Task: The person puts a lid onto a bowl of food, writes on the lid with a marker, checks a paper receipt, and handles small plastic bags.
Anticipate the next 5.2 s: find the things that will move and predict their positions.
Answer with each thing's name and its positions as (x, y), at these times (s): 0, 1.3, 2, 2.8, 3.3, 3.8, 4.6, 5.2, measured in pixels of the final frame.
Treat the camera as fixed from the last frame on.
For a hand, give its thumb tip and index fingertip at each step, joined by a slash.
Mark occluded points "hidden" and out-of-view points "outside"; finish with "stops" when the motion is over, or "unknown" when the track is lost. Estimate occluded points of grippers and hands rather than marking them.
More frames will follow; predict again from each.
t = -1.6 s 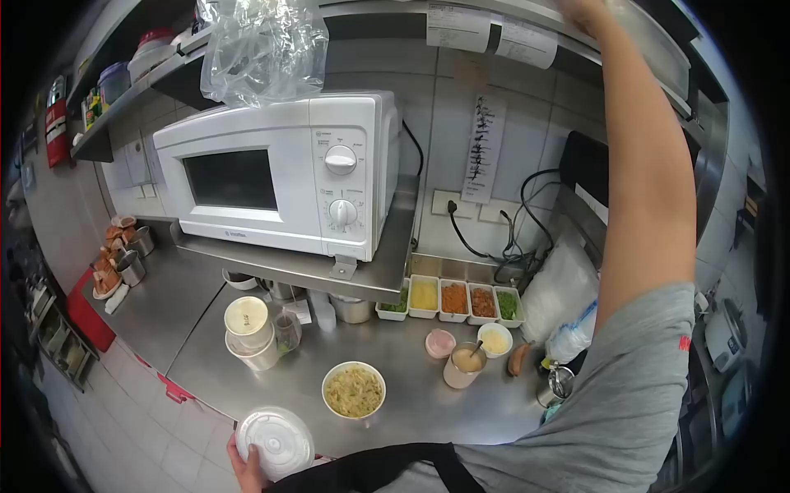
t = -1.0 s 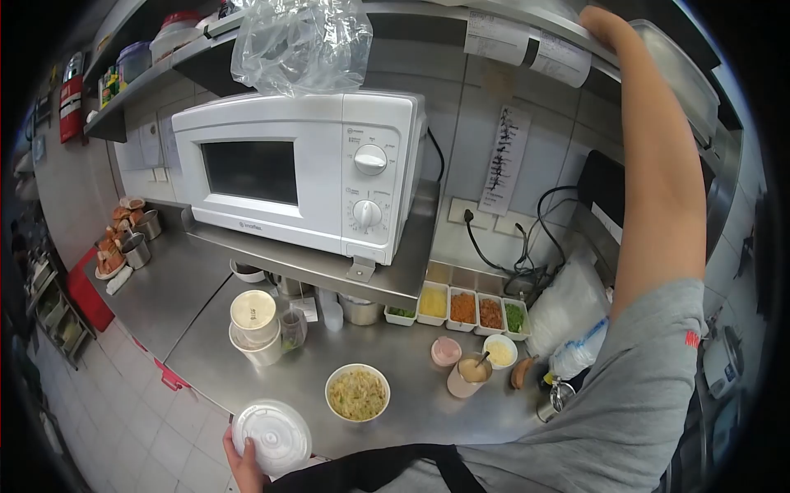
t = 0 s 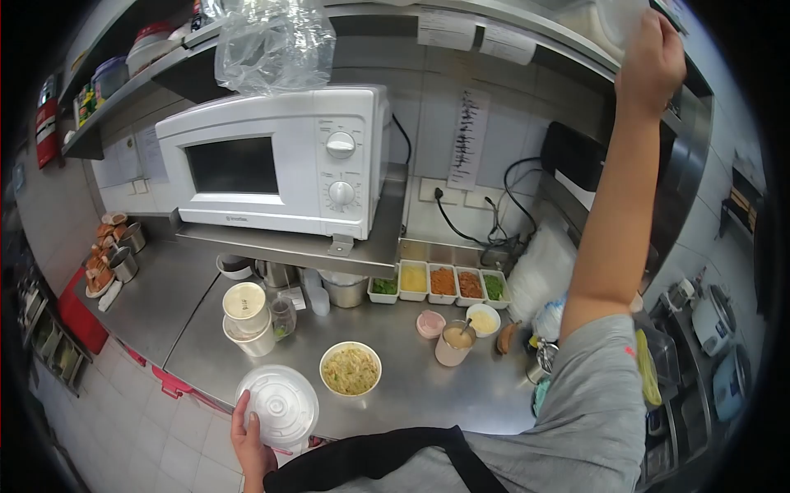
stack of translucent plastic lids: (278, 405) (295, 422) (339, 437) (318, 437) (304, 427) (318, 405) stops
left hand: (254, 416)/(246, 393) (271, 417)/(271, 396) (314, 439)/(306, 403) (295, 442)/(285, 411) (282, 412)/(279, 390) (292, 392)/(298, 374) (288, 368)/(292, 378) (290, 379)/(288, 384)

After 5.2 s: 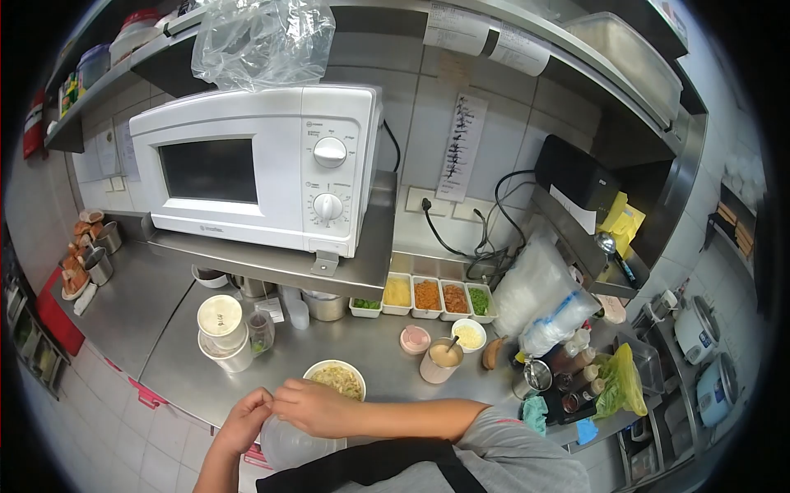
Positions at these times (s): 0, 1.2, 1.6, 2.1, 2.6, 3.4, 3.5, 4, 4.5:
stack of translucent plastic lids: (300, 441) (291, 365) (317, 343) stops
clear round plastic lid: hidden (409, 407) (353, 364) (323, 395) (338, 386) (339, 393) (340, 393) (341, 405) (343, 411)
white paper bowl of food: (336, 382) (336, 382) (336, 382) (336, 382) (336, 382) (336, 382) (336, 382) (343, 406) (343, 413)
left hand: (272, 407)/(270, 413) (275, 361)/(256, 358) (268, 379)/(249, 373) (317, 412)/(286, 376) (360, 409)/(331, 369) (323, 374)/(323, 368) (322, 374)/(322, 371) (311, 399)/(309, 383) (331, 384)/(333, 378)
right hand: (287, 419)/(283, 412) (432, 414)/(425, 405) (367, 378)/(358, 361) (343, 401)/(342, 367) (346, 360)/(336, 356) (342, 364)/(332, 361) (341, 365)/(332, 363) (327, 369)/(329, 367) (347, 386)/(342, 380)

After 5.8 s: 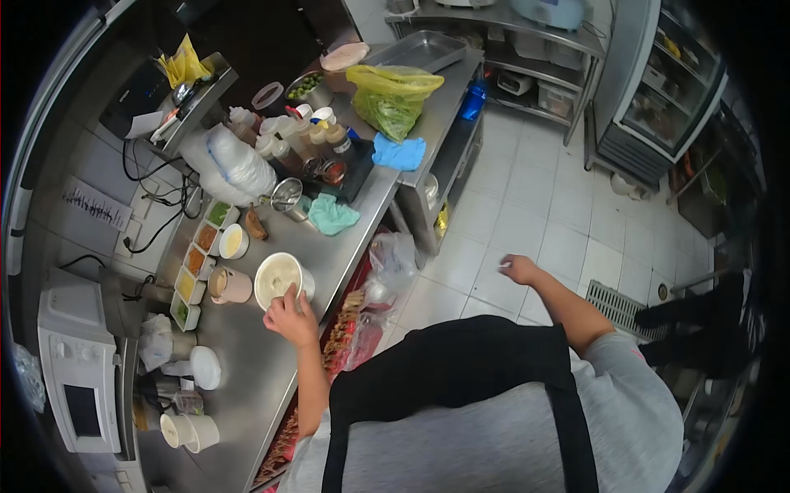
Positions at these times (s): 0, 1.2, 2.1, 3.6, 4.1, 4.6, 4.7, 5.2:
clear round plastic lid: (279, 281) (279, 268) (279, 268) (279, 268) (280, 292) (281, 299) (279, 296) (260, 276)
white paper bowl of food: (284, 282) (284, 269) (284, 269) (284, 269) (283, 292) (282, 299) (280, 296) (260, 275)
strip of clear tape: hidden hidden hidden (279, 277) (279, 294) (279, 298) (277, 295) hidden
left hand: (304, 297)/(294, 287) (378, 141)/(365, 132) (342, 126)/(359, 123) (283, 301)/(281, 324) (285, 323)/(275, 335) (264, 332)/(259, 330) (261, 327)/(260, 308) (272, 275)/(230, 276)
right hand: (499, 272)/(503, 264) (344, 142)/(336, 117) (411, 91)/(392, 82) (257, 208)/(244, 218) (287, 260)/(274, 271) (264, 268)/(273, 275) (260, 269)/(268, 286) (207, 197)/(183, 189)

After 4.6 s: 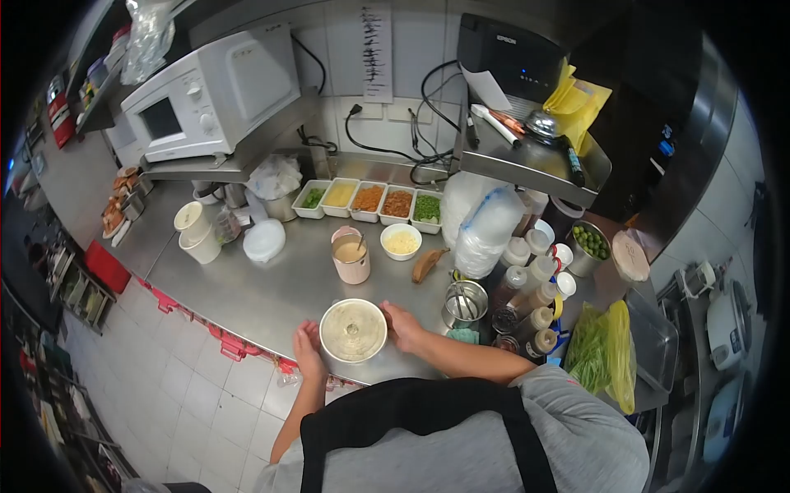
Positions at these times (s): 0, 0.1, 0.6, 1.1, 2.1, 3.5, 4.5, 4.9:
clear round plastic lid: (353, 330) (354, 330) (362, 331) stops
white paper bowl of food: (353, 332) (354, 331) (363, 332) stops
black marker: (574, 163) (574, 163) (574, 163) (575, 159) (468, 334) (400, 303) (396, 313) (389, 338)
left hand: (310, 327)/(312, 317) (313, 328)/(335, 316) (365, 346)/(348, 299) (397, 352)/(383, 314) (419, 380)/(416, 370) (370, 379)/(369, 352) (363, 373)/(363, 358) (376, 372)/(368, 361)
right hand: (381, 301)/(377, 308) (377, 300)/(364, 307) (423, 273)/(423, 229) (578, 204)/(574, 180) (417, 338)/(409, 344) (367, 305)/(376, 309) (364, 312)/(374, 317) (358, 346)/(369, 350)

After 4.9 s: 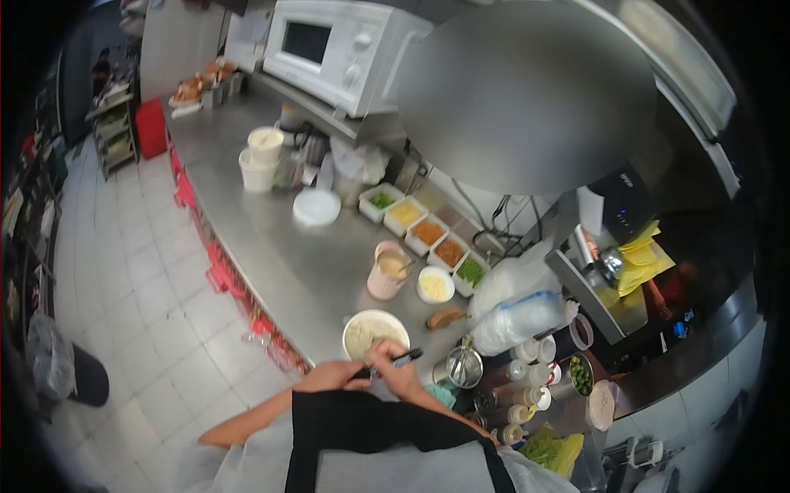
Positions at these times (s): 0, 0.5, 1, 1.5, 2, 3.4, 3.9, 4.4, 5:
black marker: (393, 362) (363, 383) (365, 379) (406, 393) (413, 376) (315, 300) (330, 280) stops
left hand: (369, 385)/(365, 372) (353, 385)/(357, 378) (347, 373)/(360, 363) (361, 413)/(357, 404) (368, 401)/(358, 370) (311, 311)/(306, 303) (340, 370)/(343, 345) (339, 363)/(340, 347) (347, 356)/(342, 333)
right hand: (369, 355)/(377, 363) (373, 376)/(381, 372) (363, 391)/(371, 380) (398, 381)/(387, 390) (392, 373)/(399, 366) (410, 346)/(414, 338) (350, 364)/(359, 321) (349, 366)/(362, 320) (367, 356)/(383, 315)

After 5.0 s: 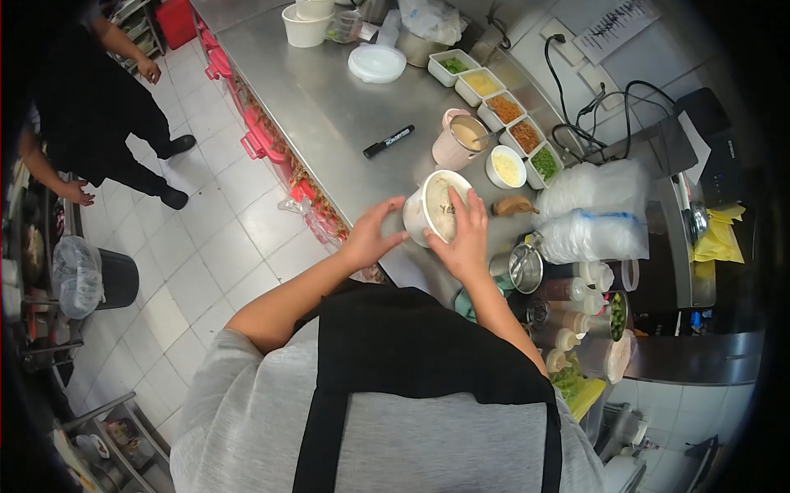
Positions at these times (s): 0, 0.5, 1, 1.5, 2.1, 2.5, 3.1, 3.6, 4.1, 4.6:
clear round plastic lid: (447, 206) (457, 207) (456, 206) (442, 210) (441, 210) (434, 213) (412, 210) stops
white paper bowl of food: (436, 210) (444, 209) (448, 210) (437, 213) (440, 212) (431, 215) (409, 212) stops
strip of clear tape: hidden (422, 201) (428, 200) (407, 193) (409, 205) (454, 207) (555, 260) (425, 338) outside (107, 432)
left hand: (403, 232)/(400, 203) (423, 216)/(417, 193) (425, 213)/(423, 204) (397, 195)/(395, 188) (400, 214)/(391, 211) (425, 186)/(412, 172) (380, 185)/(368, 184) (214, 364)/(192, 340) outside (110, 452)/(107, 423)
right hand: (427, 235)/(454, 189) (437, 234)/(462, 192) (437, 232)/(461, 191) (421, 243)/(438, 197) (420, 222)/(417, 199) (461, 199)/(453, 196) (582, 249)/(575, 239) (438, 333)/(437, 344) outside (102, 428)/(101, 423)

